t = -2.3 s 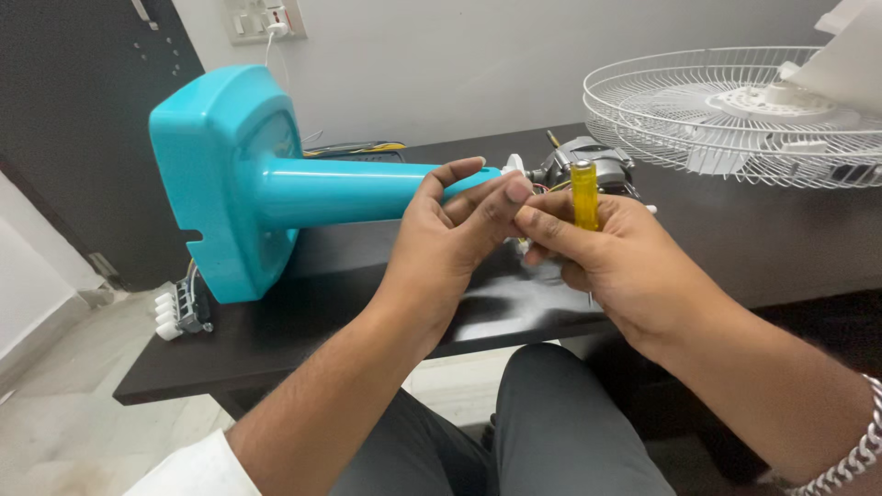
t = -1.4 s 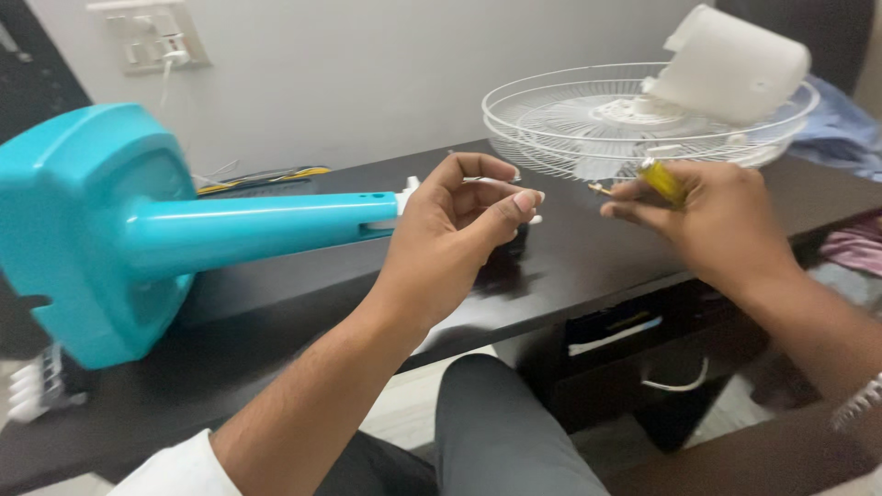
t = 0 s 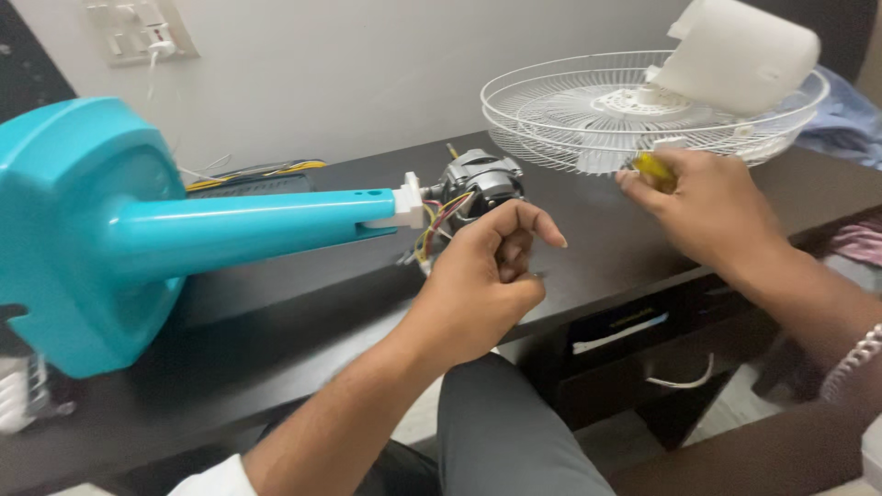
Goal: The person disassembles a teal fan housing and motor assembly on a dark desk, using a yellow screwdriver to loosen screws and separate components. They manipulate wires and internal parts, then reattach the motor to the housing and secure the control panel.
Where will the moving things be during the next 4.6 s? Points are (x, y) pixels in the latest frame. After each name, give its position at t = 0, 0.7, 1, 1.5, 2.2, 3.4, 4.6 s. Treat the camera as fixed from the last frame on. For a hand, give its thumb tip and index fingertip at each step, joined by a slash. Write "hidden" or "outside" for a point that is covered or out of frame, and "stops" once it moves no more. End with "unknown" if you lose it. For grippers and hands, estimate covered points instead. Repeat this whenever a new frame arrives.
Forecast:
yellow screwdriver: (655, 171) (495, 143) (497, 147) (503, 151) (510, 152) (523, 132) (587, 178)
teal fan base housing: (124, 237) (117, 238) (112, 241) (103, 227) (108, 208) (164, 240) (164, 240)
fan motor assembly: (475, 186) (470, 202) (472, 204) (476, 207) (486, 205) (480, 201) (503, 199)
left hand: (539, 289)/(559, 248) (373, 264)/(329, 201) (379, 261)/(340, 189) (312, 291)/(316, 202) (241, 307)/(315, 225) (243, 255)/(239, 170) (239, 160)/(187, 70)
right hand: (629, 186)/(660, 196) (459, 239)/(496, 138) (466, 248)/(502, 148) (481, 236)/(507, 160) (497, 231)/(494, 154) (505, 197)/(515, 138) (533, 239)/(567, 178)

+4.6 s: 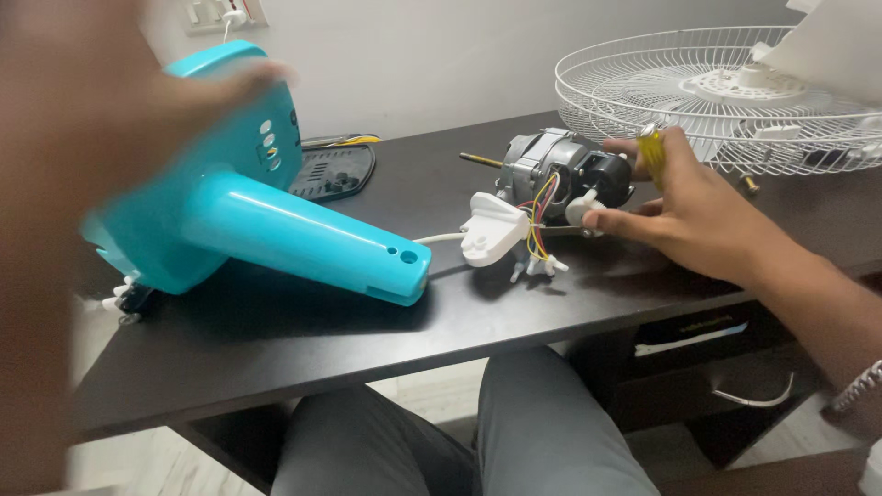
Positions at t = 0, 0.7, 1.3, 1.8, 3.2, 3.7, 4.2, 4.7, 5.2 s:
yellow screwdriver: (653, 156) (615, 149) (643, 144) (688, 124) (653, 173) (649, 169) (669, 169) (657, 206) (661, 208)
teal fan base housing: (220, 204) (201, 220) (230, 216) stops
fan motor assembly: (558, 174) (539, 177) (555, 171) (545, 165) (579, 168) (564, 162) (560, 170) stops
left hand: (290, 124)/(243, 31) (173, 204)/(76, 109) (173, 180)/(40, 86) (542, 239)/(500, 118) (558, 232)/(524, 143) (570, 205)/(508, 152) (585, 214)/(517, 113) (594, 216)/(560, 124) (598, 201)/(560, 126)
right hand: (587, 220)/(629, 156) (556, 216)/(601, 157) (578, 205)/(622, 140) (633, 131)/(655, 122) (667, 147)/(659, 164) (677, 146)/(650, 160) (674, 167)/(679, 164) (650, 216)/(655, 202) (653, 215)/(660, 204)

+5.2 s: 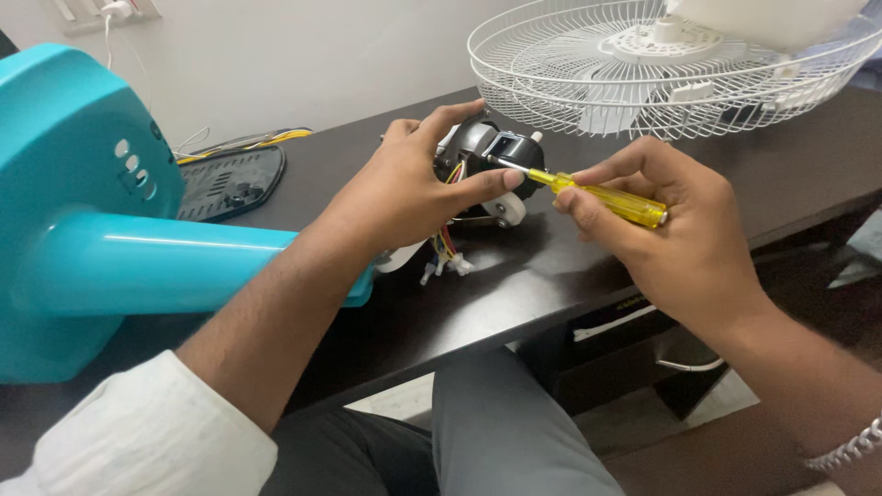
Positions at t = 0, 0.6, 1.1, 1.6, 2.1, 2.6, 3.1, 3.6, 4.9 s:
yellow screwdriver: (582, 189) (583, 190) (577, 174) (564, 167) (561, 166) (562, 167) (541, 163) (536, 165) (590, 194)
fan motor assembly: (482, 157) (487, 157) (486, 153) (480, 149) (481, 147) (483, 147) (484, 146) (484, 150) (465, 147)
left hand: (518, 185)/(476, 104) (521, 182)/(480, 107) (514, 180)/(475, 108) (515, 187)/(475, 101) (513, 178)/(470, 100) (515, 181)/(471, 102) (514, 181)/(470, 100) (516, 181)/(469, 101) (388, 111)/(372, 52)
right hand: (573, 198)/(580, 184) (572, 203)/(583, 186) (585, 145)/(605, 192) (554, 146)/(539, 198) (560, 148)/(535, 194) (565, 152)/(538, 193) (557, 165)/(554, 200) (553, 176)/(567, 199) (611, 213)/(604, 224)

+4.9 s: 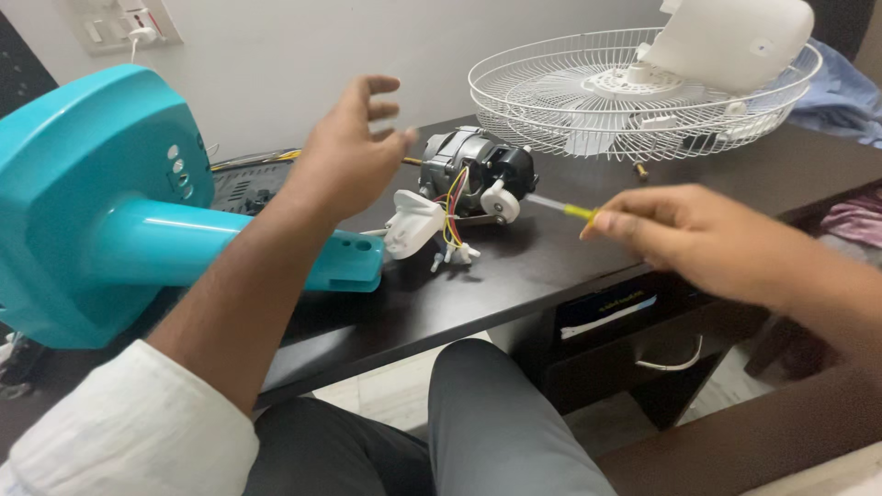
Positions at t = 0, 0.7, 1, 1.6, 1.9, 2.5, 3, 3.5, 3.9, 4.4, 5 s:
yellow screwdriver: (582, 212) (519, 172) (528, 178) (521, 181) (526, 179) (528, 180) (522, 194) (512, 186) stops
left hand: (406, 134)/(393, 83) (458, 179)/(425, 108) (476, 191)/(448, 134) (485, 201)/(449, 140) (484, 202)/(449, 139) (480, 190)/(451, 140) (475, 200)/(451, 141) (473, 196)/(447, 144) stops
right hand: (600, 228)/(593, 239) (520, 190)/(511, 160) (532, 198)/(529, 171) (529, 196)/(523, 175) (536, 193)/(530, 175) (532, 166)/(555, 189) (526, 178)/(518, 215) (508, 173)/(529, 225) (514, 181)/(542, 218) (516, 183)/(540, 196) (510, 198)/(539, 210)

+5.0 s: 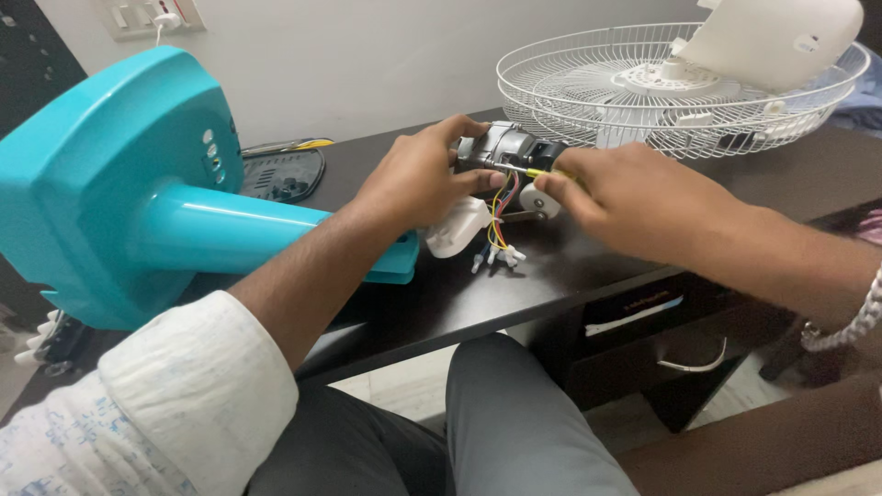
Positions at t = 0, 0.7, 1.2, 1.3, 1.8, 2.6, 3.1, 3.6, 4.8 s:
yellow screwdriver: (537, 174) (559, 170) (557, 173) (557, 177) (537, 171) (532, 169) (534, 171) (540, 174) (525, 171)
right hand: (542, 187)/(570, 201) (561, 152)/(551, 197) (565, 150)/(551, 185) (566, 156)/(552, 193) (548, 154)/(566, 201) (540, 179)/(572, 191) (549, 181)/(559, 202) (545, 160)/(554, 198) (535, 175)/(565, 207)

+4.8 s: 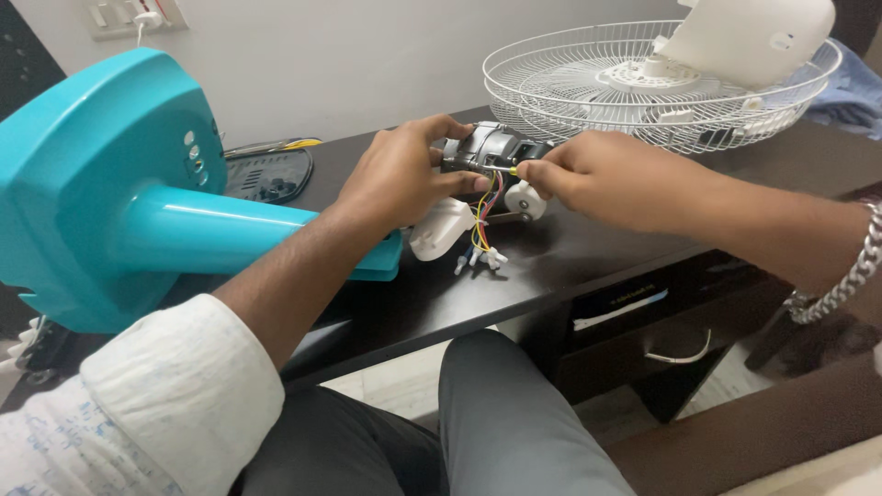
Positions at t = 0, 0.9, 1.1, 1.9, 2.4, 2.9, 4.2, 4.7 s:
yellow screwdriver: (514, 171) (521, 171) (523, 172) (536, 169) (531, 171) (516, 173) (543, 84) (477, 76)
fan motor assembly: (492, 156) (490, 155) (491, 156) (489, 151) (489, 150) (491, 151) (473, 171) (473, 171)
left hand: (490, 191)/(464, 134) (485, 189)/(462, 136) (487, 191)/(462, 134) (490, 189)/(462, 131) (489, 185)/(461, 131) (487, 184)/(460, 132) (475, 22)/(489, 38) (393, 22)/(405, 32)
right hand: (523, 174)/(553, 206) (526, 186)/(568, 184) (531, 188)/(571, 177) (537, 189)/(553, 166) (530, 188)/(536, 149) (515, 184)/(545, 173) (518, 112)/(534, 76) (447, 103)/(444, 101)

